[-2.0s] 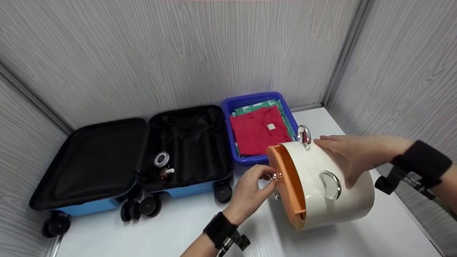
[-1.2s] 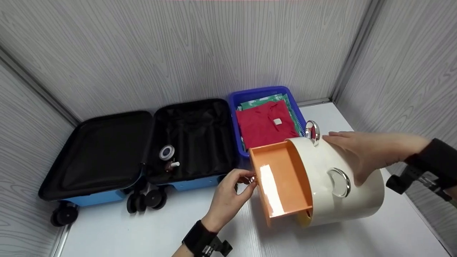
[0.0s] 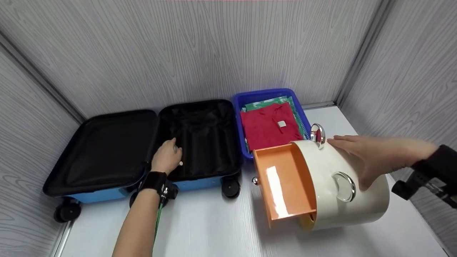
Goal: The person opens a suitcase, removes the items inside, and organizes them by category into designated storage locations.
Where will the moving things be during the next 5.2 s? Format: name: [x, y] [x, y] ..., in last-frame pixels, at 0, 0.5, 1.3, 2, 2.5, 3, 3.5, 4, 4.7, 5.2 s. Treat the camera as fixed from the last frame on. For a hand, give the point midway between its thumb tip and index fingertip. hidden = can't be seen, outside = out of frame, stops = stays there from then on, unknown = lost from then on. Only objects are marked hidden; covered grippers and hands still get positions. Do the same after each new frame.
round jar with silver and blue lid: [176, 148] [175, 147] [177, 154] [211, 133] [271, 151] [286, 177] stops
left hand: [176, 139] [172, 141] [172, 149] [208, 131] [267, 149] [279, 176] [279, 179] [273, 153] [253, 179] [261, 176]

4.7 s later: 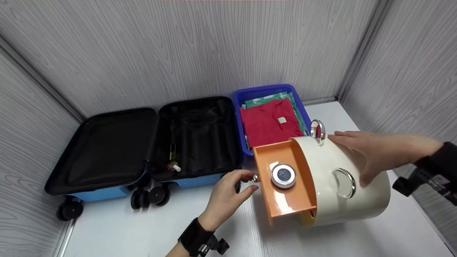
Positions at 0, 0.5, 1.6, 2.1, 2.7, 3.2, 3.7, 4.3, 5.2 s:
orange drawer: [285, 181] [288, 181] [302, 177] stops
yellow drawer: [308, 218] [308, 218] [308, 218] [308, 218] [298, 193] [295, 188] [288, 187] [279, 187] [278, 188]
left hand: [253, 176] [261, 173] [293, 166] [294, 167] [290, 177] [286, 179] [268, 182] [253, 185] [220, 168]

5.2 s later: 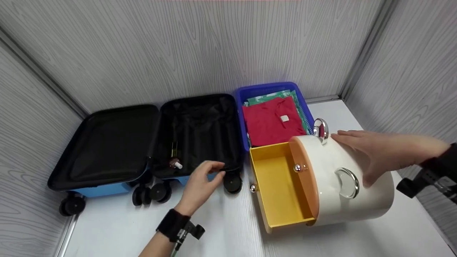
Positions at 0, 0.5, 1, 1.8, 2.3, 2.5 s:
nail polish bottle with white cap: [176, 163] [176, 163] [178, 164] [180, 158] [201, 145] hidden
left hand: [222, 166] [182, 147] [176, 159] [179, 155] [202, 137] unknown

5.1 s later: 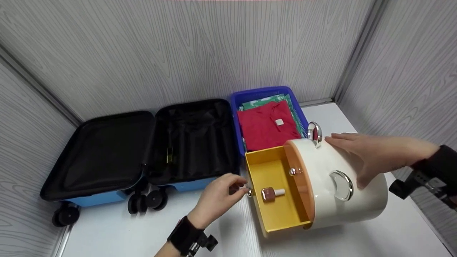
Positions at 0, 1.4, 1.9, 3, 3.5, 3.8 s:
yellow drawer: [276, 190] [286, 189] [293, 189] [296, 194] stops
gray-green drawer: hidden hidden hidden [290, 204] [284, 196] hidden
left hand: [245, 182] [269, 182] [286, 181] [283, 190] [272, 192] unknown

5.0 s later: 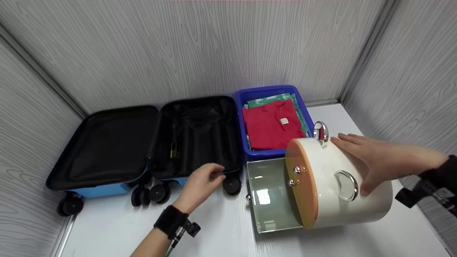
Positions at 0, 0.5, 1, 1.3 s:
left hand: [222, 170] [192, 143] [174, 140] [175, 145]

